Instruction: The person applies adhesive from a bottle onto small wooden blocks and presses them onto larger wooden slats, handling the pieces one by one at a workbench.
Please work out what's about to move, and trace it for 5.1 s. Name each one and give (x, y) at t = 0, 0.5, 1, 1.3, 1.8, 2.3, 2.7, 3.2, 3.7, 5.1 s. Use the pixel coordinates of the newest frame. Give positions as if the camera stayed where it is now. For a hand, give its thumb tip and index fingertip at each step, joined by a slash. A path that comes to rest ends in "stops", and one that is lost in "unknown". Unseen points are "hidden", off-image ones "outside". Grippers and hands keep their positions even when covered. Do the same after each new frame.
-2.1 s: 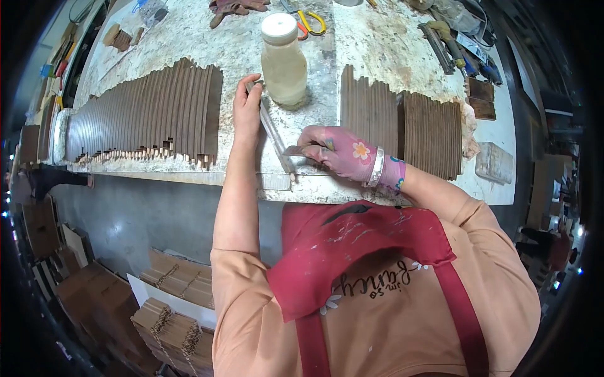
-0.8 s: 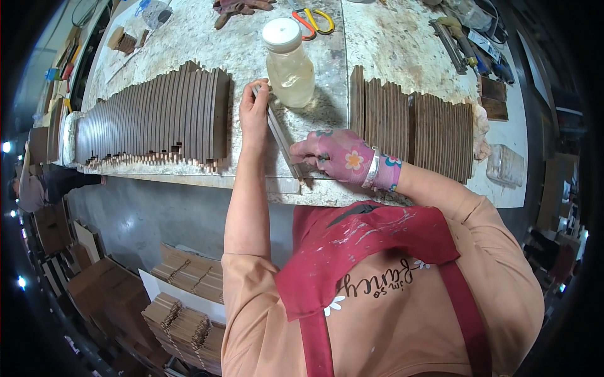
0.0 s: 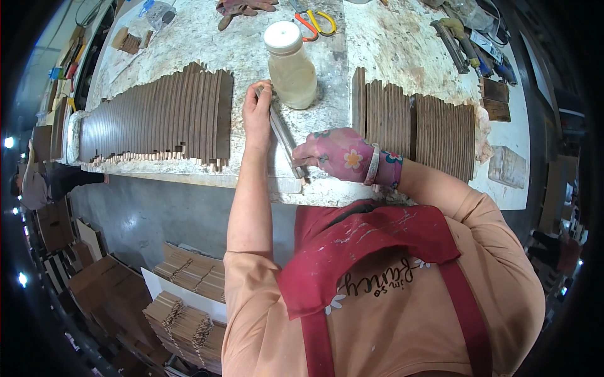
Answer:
clear bottle with white cap: (291, 68) (291, 68) (291, 68) (291, 68) (291, 68) (291, 68) (291, 68) (291, 68) (291, 68) (257, 81)
small metal scraper blade: (301, 162) (300, 163) (302, 164) (302, 162) (309, 151) (305, 155) (307, 155) (301, 156) (298, 148) (344, 101)
left hand: (265, 87)/(269, 84) (265, 87)/(269, 84) (267, 86)/(269, 83) (269, 87)/(272, 87) (269, 85)/(260, 89) (270, 90)/(262, 89) (270, 91)/(263, 89) (269, 90)/(264, 92) (272, 88)/(266, 90) (287, 95)/(241, 67)
right hand: (306, 163)/(295, 158) (311, 165)/(295, 159) (309, 170)/(297, 159) (313, 166)/(301, 157) (316, 153)/(308, 145) (324, 148)/(298, 152) (316, 154)/(300, 150) (320, 154)/(294, 152) (302, 148)/(296, 144) (347, 114)/(341, 110)

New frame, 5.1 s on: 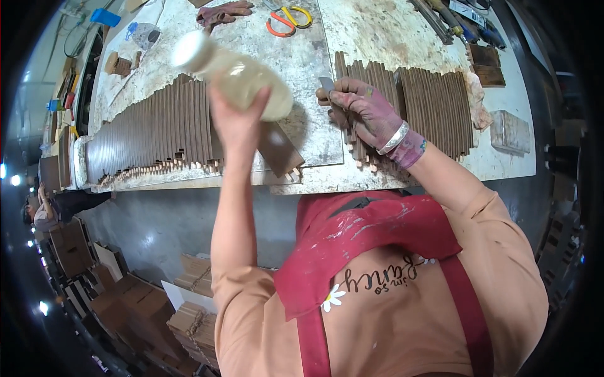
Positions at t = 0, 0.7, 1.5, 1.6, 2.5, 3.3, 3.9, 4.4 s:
clear bottle with white cap: (238, 79) (255, 206) (236, 201) (218, 179) (247, 35) (255, 42) stops
small metal scraper blade: (327, 86) (287, 149) (288, 135) (288, 124) (286, 139) hidden hidden hidden
left hand: (269, 88)/(223, 69) (254, 227)/(234, 207) (250, 218)/(221, 195) (238, 198)/(203, 173) (263, 56)/(236, 42) (267, 106)/(260, 91) stops
right hand: (331, 97)/(325, 94) (294, 147)/(292, 144) (298, 136)/(290, 134) (298, 128)/(290, 126) (300, 139)/(292, 135) (290, 156)/(289, 151) (290, 162)/(287, 158) (284, 164)/(290, 155)

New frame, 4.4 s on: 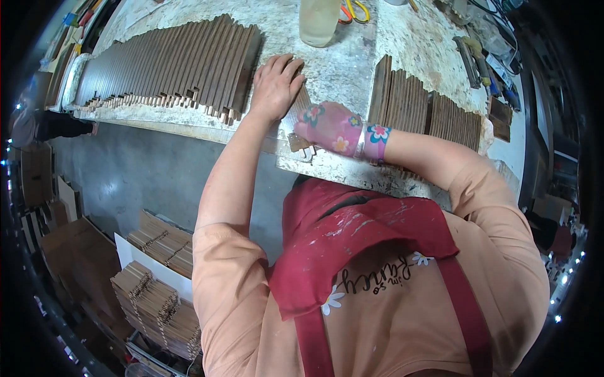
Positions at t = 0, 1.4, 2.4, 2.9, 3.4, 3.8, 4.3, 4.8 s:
right hand: (300, 140)/(306, 133) (337, 129)/(334, 124) (337, 142)/(334, 134) (338, 147)/(336, 136) (335, 149)/(335, 142) (335, 139)/(332, 133) (330, 146)/(326, 137) (321, 142)/(317, 140)

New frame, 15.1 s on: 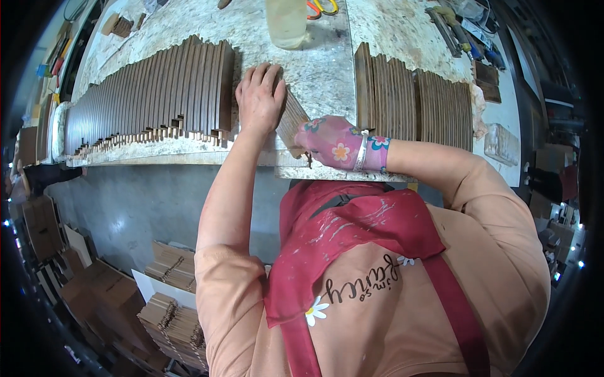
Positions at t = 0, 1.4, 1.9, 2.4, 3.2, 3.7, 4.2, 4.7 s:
small metal scraper blade: hidden hidden (315, 144) (311, 121) (305, 132) hidden hidden hidden
left hand: (282, 83)/(276, 66) (283, 82)/(276, 66) (279, 84)/(274, 68) (280, 85)/(275, 68) (297, 91)/(288, 66) stops
right hand: (311, 150)/(301, 147) (326, 132)/(321, 130) (325, 133)/(320, 129) (327, 127)/(319, 118) (323, 126)/(312, 125) (312, 136)/(308, 130) (308, 131)/(303, 128) (313, 133)/(308, 127)

